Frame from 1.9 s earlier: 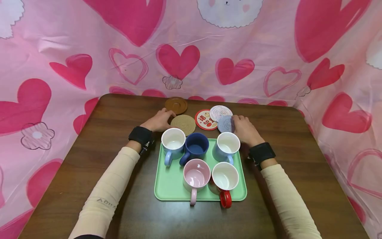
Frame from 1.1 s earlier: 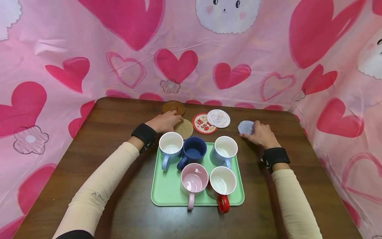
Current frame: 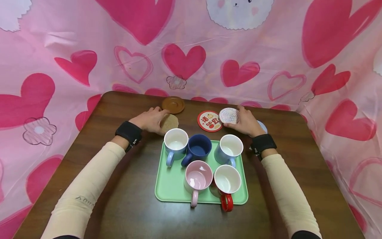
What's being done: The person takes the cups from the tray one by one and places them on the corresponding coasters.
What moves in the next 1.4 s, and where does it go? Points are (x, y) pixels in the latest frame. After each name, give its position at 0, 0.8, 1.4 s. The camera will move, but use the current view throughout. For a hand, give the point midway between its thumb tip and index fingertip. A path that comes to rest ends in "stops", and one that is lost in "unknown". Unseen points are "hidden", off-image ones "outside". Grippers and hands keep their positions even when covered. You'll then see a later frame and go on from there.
tan woven coaster: (167, 123) (157, 121) hidden
brown wooden coaster: (173, 105) (175, 105) (178, 117)
white speckled woven coaster: (230, 116) (234, 122) (234, 123)
left hand: (165, 124) (172, 107) (175, 117)
right hand: (229, 116) (234, 125) (231, 126)

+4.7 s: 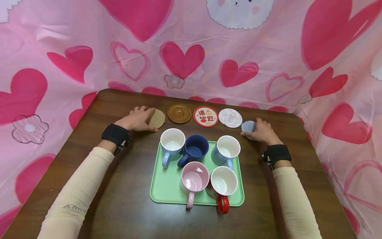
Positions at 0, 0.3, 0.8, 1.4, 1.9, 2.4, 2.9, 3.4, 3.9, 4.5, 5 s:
tan woven coaster: (154, 119) (155, 115) (156, 111) (162, 111) stops
light blue woven coaster: (251, 129) (254, 123) stops
left hand: (153, 119) (154, 116) (156, 112) (171, 115) (172, 114) (159, 113) (152, 131) (157, 156) (170, 159) (171, 160) (165, 161)
right hand: (248, 127) (250, 122) (249, 120) (229, 125) (229, 126) (234, 134) (235, 149) (234, 154) stops

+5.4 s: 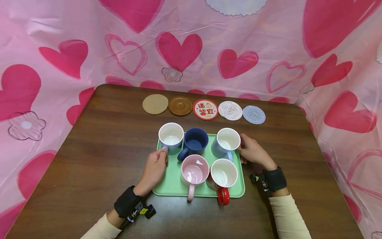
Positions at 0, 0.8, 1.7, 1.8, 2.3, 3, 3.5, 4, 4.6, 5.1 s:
light blue mug with white interior: (171, 138) (170, 138) (165, 131) (163, 130) (157, 116) (153, 100) (150, 96) (153, 93) stops
left hand: (162, 156) (161, 156) (156, 149) (155, 146) (148, 131) (145, 112) (143, 106) (146, 101) stops

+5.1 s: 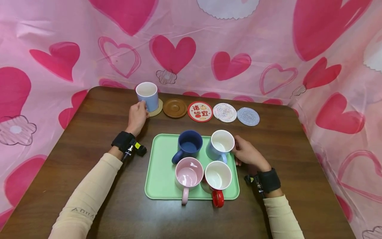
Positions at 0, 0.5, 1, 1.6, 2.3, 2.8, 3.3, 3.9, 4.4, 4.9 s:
left hand: (141, 105) (142, 105) (142, 105) (138, 108) (170, 142) (176, 152) (179, 157) (179, 159) (178, 163) (175, 156)

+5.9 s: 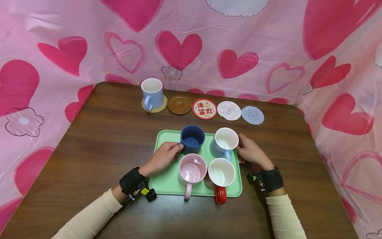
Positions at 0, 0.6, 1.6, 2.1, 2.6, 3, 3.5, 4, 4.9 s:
dark navy mug: (192, 139) (193, 139) (189, 129) (185, 123) (182, 113) (182, 107) (180, 99) (178, 98) (179, 96)
left hand: (177, 152) (177, 152) (172, 142) (170, 136) (168, 125) (170, 118) (169, 110) (170, 107) (172, 103)

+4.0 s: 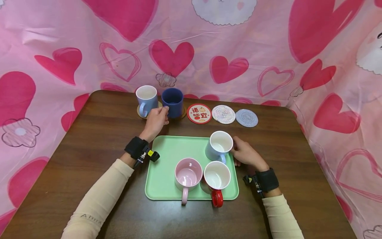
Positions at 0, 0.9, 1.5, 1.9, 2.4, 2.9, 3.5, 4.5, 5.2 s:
left hand: (164, 112) (167, 108) (169, 108) (169, 108) (169, 108) (168, 108) (156, 123) (156, 140) (156, 139)
right hand: (226, 149) (226, 149) (226, 148) (226, 148) (226, 149) (227, 149) (226, 148) (226, 149) (229, 157)

